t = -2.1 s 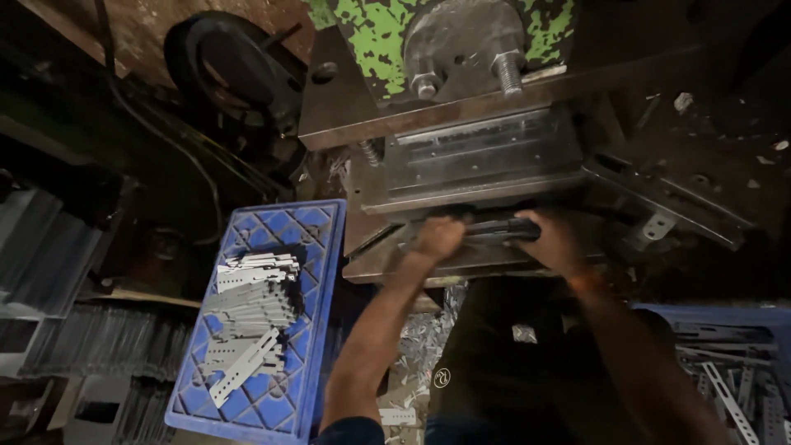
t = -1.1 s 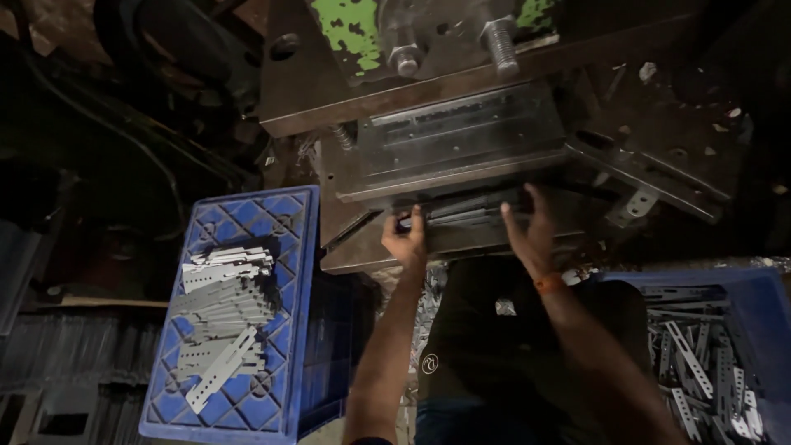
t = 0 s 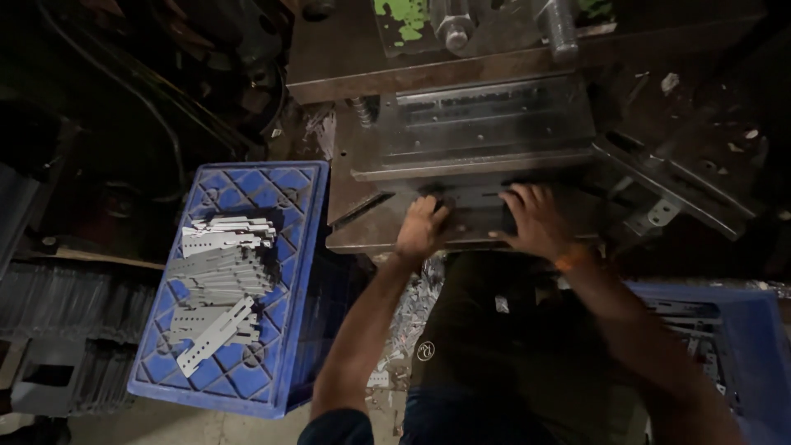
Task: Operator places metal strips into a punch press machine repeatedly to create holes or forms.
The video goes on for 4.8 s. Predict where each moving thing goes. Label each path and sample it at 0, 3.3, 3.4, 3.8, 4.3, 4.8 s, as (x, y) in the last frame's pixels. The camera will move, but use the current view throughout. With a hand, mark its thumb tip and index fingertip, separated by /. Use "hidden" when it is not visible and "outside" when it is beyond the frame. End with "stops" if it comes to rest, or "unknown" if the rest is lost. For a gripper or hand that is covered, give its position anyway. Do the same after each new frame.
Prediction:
small bunch of flat metal strips: (216, 335) (240, 308) (254, 327) (429, 229) (465, 204) hidden
left hand: (461, 229)/(452, 204) (246, 330)/(240, 321) (265, 327)/(259, 320) (416, 243)/(420, 235) (471, 219)/(464, 195) (403, 225)/(421, 210)

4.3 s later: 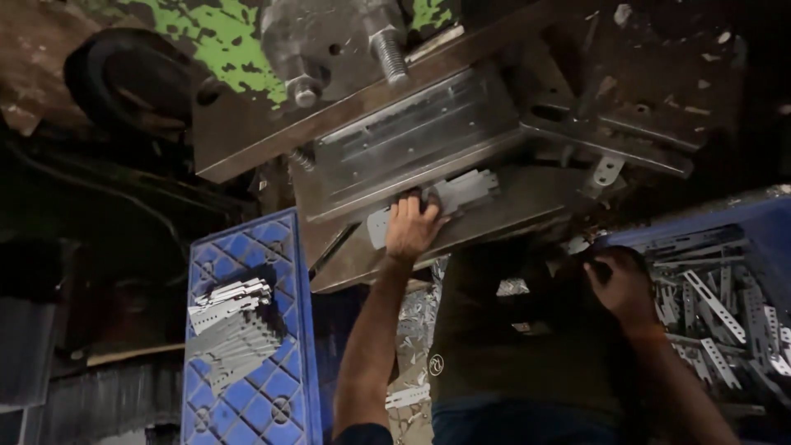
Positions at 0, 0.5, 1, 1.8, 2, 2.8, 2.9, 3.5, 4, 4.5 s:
perforated metal strip: hidden hidden (418, 196) (407, 121) (407, 121) (407, 121) (408, 135) (660, 311) (687, 273) (524, 207)
perforated metal strip: hidden hidden hidden hidden hidden hidden hidden (432, 131) (428, 121) (513, 174)
left hand: (448, 217)/(434, 195) (394, 236)/(407, 216) (402, 219)/(406, 200) (426, 208)/(422, 181) (417, 211)/(421, 186) (417, 215)/(421, 196) (414, 217)/(418, 200) (431, 154)/(431, 137) (437, 218)/(428, 202) (430, 229)/(435, 217)
right hand: (585, 264)/(597, 255) (604, 272)/(614, 264) (593, 261)/(605, 254) (605, 262)/(617, 254) (602, 259)/(610, 254) (396, 155)/(398, 115) (405, 160)/(412, 130) (665, 292)/(652, 292) (660, 263)/(646, 269) (529, 212)/(528, 193)

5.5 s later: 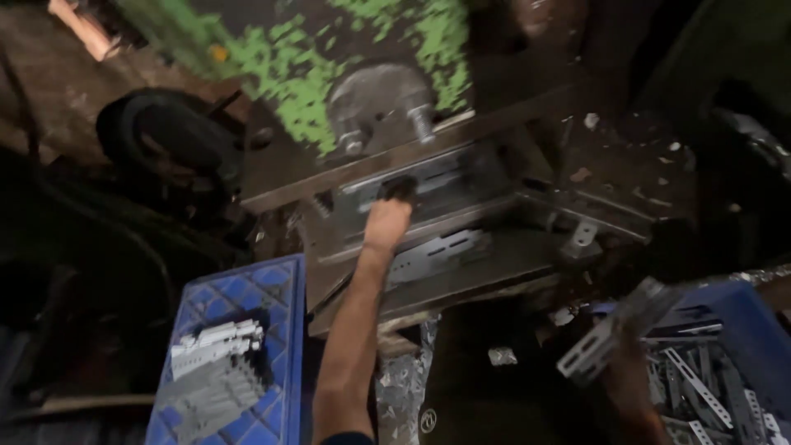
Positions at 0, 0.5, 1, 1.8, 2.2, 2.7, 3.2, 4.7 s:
perforated metal strip: (612, 334) (602, 357) (545, 279) (427, 238) (617, 297) (588, 364) (520, 289) outside
perforated metal strip: (620, 324) (600, 356) (544, 278) (427, 238) (629, 297) (588, 363) (520, 289) outside
perforated metal strip: (408, 189) (401, 181) (408, 195) (419, 219) (585, 282) (587, 363) (521, 288) outside
perforated metal strip: hidden hidden hidden hidden (408, 201) (412, 184) hidden outside
left hand: (405, 208)/(411, 193) (399, 289)/(399, 273) unknown
right hand: (611, 334)/(606, 328) (640, 404)/(613, 348) (575, 294)/(587, 282) (433, 236)/(427, 228) (573, 325)/(576, 305) (590, 364)/(574, 357) (526, 293)/(538, 272) outside

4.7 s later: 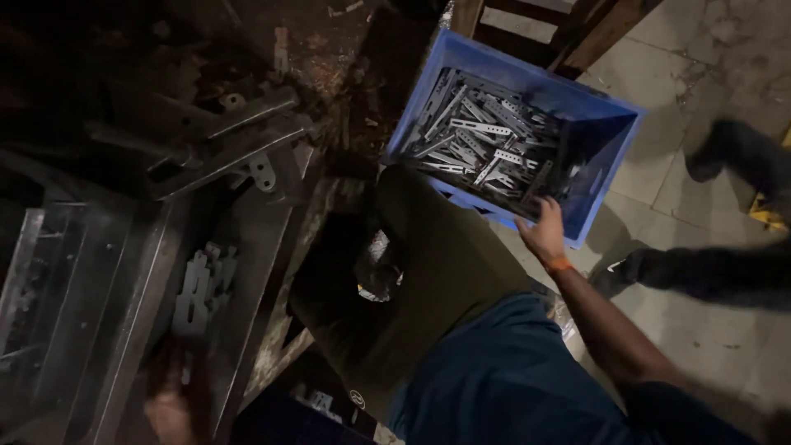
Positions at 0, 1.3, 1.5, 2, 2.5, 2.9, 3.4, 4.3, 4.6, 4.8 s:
perforated metal strip: hidden (35, 334) (35, 334) (35, 334) (88, 339) (366, 160) (292, 218) (135, 338) (145, 327) (254, 209)
perforated metal strip: hidden hidden hidden hidden (201, 313) (66, 280) (65, 290) (65, 290) (146, 296) (270, 188)
perforated metal strip: hidden hidden hidden hidden hidden hidden hidden hidden (205, 310) (127, 309)
left hand: (196, 359)/(175, 357) (180, 342)/(132, 346) (195, 338)/(171, 330) (193, 324)/(172, 313) (219, 333)/(211, 320) (94, 299)/(66, 282) (209, 319)/(179, 322) (227, 322)/(227, 319) (210, 350)/(195, 338) (139, 354)/(106, 344)
right hand: (516, 216)/(536, 195) (361, 214)/(357, 195) (349, 219)/(343, 203) (202, 267)/(191, 248) (125, 329)/(96, 309) (360, 172)/(366, 168) (399, 153)/(405, 161) (159, 308)/(94, 309) (156, 306)/(140, 303) (265, 231)/(273, 225)

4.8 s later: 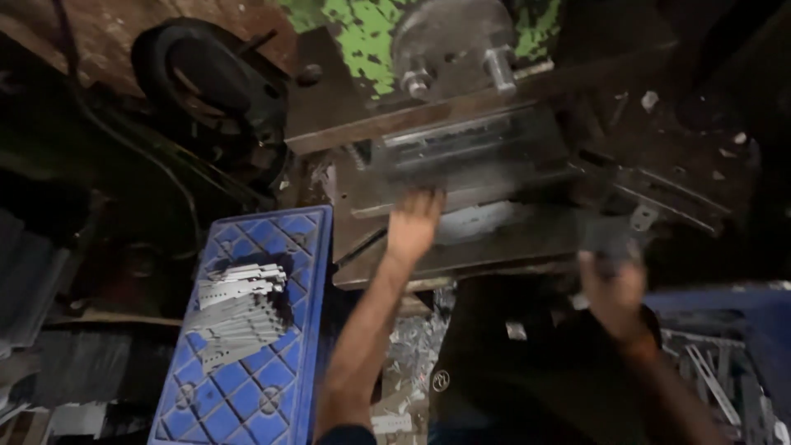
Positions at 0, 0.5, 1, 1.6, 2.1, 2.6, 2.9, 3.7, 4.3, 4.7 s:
perforated metal strip: (608, 245) (644, 334) (705, 272) (462, 196) (587, 246) (624, 354) (629, 351) (466, 209) (635, 313) outside
perforated metal strip: (608, 245) (641, 333) (713, 272) (463, 197) (586, 248) (620, 355) (620, 351) (467, 209) (627, 315) outside
perforated metal strip: (445, 188) (460, 158) (460, 158) (460, 158) (565, 239) (617, 355) (614, 351) (467, 209) (622, 317) outside
perforated metal strip: hidden hidden hidden (459, 231) (442, 176) (453, 161) (453, 161) (453, 161) (631, 314) outside
left hand: (436, 213)/(440, 192) (482, 206)/(479, 178) (428, 235)/(433, 226) (452, 249)/(451, 250) (427, 209)/(433, 184) (461, 225)/(458, 214) (464, 234)/(458, 231) (445, 251)/(442, 241) (435, 256)/(429, 257) (422, 244)/(428, 237)
right hand: (582, 258)/(585, 261) (654, 327)/(638, 317) (652, 285)/(660, 289) (476, 202)/(467, 183) (560, 277)/(567, 259) (632, 353)/(608, 342) (607, 351)/(612, 338) (479, 217)/(473, 197) (627, 343)/(646, 321) outside

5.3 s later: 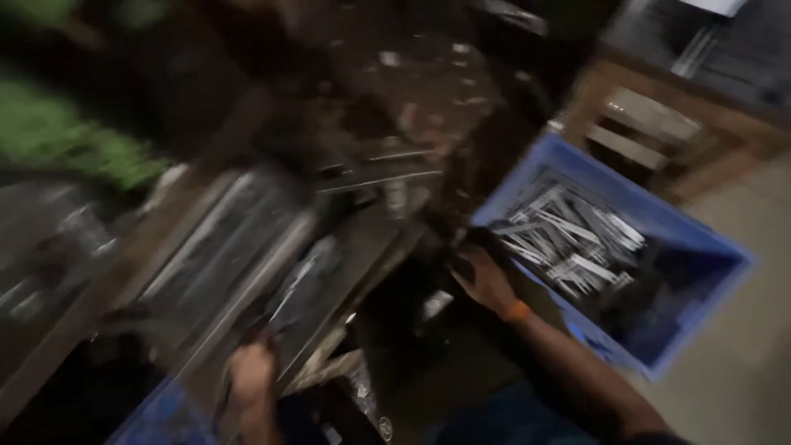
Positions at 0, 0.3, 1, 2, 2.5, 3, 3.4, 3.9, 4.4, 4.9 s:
perforated metal strip: (290, 294) (243, 259) (233, 226) (244, 247) (495, 218) (492, 227) (399, 202) (260, 252) (453, 188) (485, 255)
perforated metal strip: hidden hidden hidden (291, 280) (232, 212) (229, 219) (229, 219) (229, 219) (434, 200) (485, 255)
perforated metal strip: hidden hidden hidden hidden hidden hidden (290, 260) (289, 280) (210, 235) (222, 227)
left hand: (264, 343)/(263, 333) (246, 299)/(234, 282) (302, 289)/(281, 277) (296, 308)/(292, 293) (235, 247)/(232, 232) (300, 290)/(271, 275) (279, 290)/(277, 283) (291, 296)/(296, 299) (223, 263)/(213, 243) (302, 274)/(288, 266)
right hand: (457, 271)/(462, 250) (452, 261)/(455, 241) (463, 257)/(469, 244) (243, 278)/(225, 250) (476, 226)/(474, 236) (479, 227)/(476, 233) (380, 220)/(388, 210) (239, 246)/(208, 237) (427, 227)/(423, 216) (482, 254)/(471, 249)

